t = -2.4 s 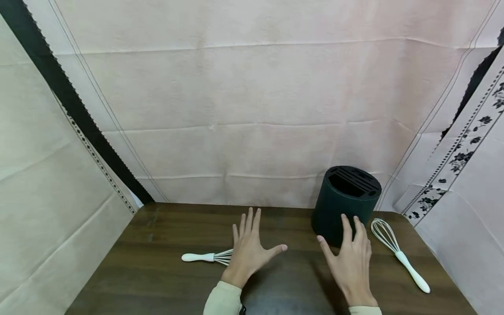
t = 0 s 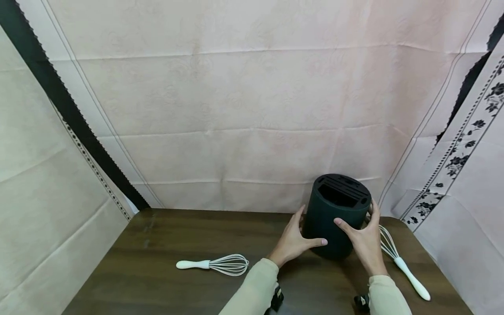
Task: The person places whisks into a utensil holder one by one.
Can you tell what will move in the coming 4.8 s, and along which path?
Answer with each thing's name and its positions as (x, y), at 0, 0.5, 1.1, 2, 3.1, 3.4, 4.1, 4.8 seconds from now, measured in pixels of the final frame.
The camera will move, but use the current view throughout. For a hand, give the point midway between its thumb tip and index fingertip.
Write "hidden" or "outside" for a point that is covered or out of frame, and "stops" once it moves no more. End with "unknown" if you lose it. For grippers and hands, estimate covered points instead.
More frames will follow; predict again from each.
dark green utensil holder: (336, 216) (328, 220) (320, 221) (301, 215) (278, 212) stops
right hand: (354, 207) (347, 210) (339, 210) (319, 204) (296, 198) (297, 191) (291, 187) (292, 186)

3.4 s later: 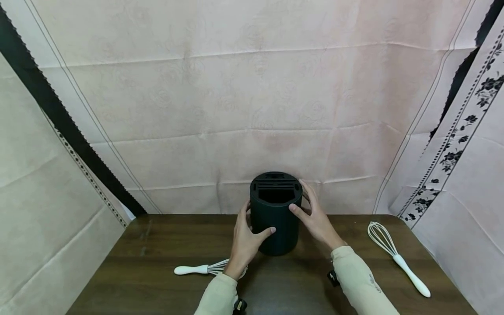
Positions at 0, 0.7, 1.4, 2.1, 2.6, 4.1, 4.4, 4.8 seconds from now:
white whisk: (209, 269) (209, 269) (209, 269) (210, 268) (215, 269) (217, 270) (221, 262) (226, 248)
left hand: (260, 211) (256, 213) (220, 249) (215, 273) (216, 272) (217, 270) (220, 260) (225, 245)

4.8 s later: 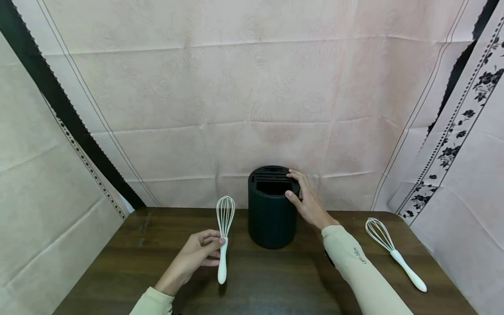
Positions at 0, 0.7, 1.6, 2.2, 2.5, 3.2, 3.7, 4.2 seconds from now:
white whisk: (224, 240) (233, 219) (238, 193) (245, 175) (248, 166) (257, 155) (265, 165) (272, 170)
left hand: (223, 238) (231, 219) (237, 195) (245, 175) (247, 167) (255, 155) (264, 164) (272, 167)

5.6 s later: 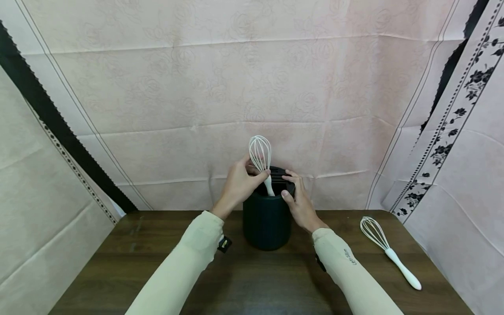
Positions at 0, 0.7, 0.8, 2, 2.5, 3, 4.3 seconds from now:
white whisk: (265, 173) (260, 167) (260, 169) (260, 182) (261, 184) (261, 184) (259, 190)
left hand: (264, 164) (260, 157) (259, 159) (257, 166) (260, 169) (260, 175) (257, 184)

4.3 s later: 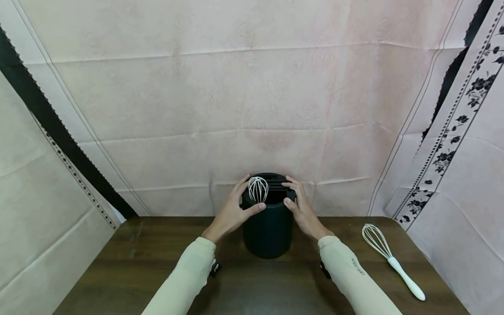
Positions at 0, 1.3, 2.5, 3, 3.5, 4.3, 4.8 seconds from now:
white whisk: (391, 260) (391, 260) (391, 260) (390, 258) (385, 258) (362, 247) (346, 245)
right hand: (281, 189) (305, 201) (388, 251) (391, 260) (383, 257) (361, 246) (345, 241)

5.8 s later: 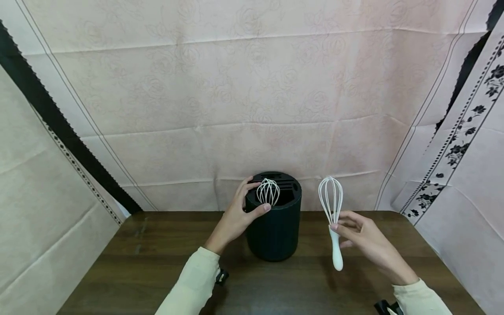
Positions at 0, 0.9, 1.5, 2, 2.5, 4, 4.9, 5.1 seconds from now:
white whisk: (334, 225) (324, 207) (321, 184) (316, 171) (312, 163) (294, 160) (290, 174) (289, 176)
right hand: (329, 221) (320, 204) (317, 182) (312, 170) (307, 160) (292, 154) (290, 162) (290, 162)

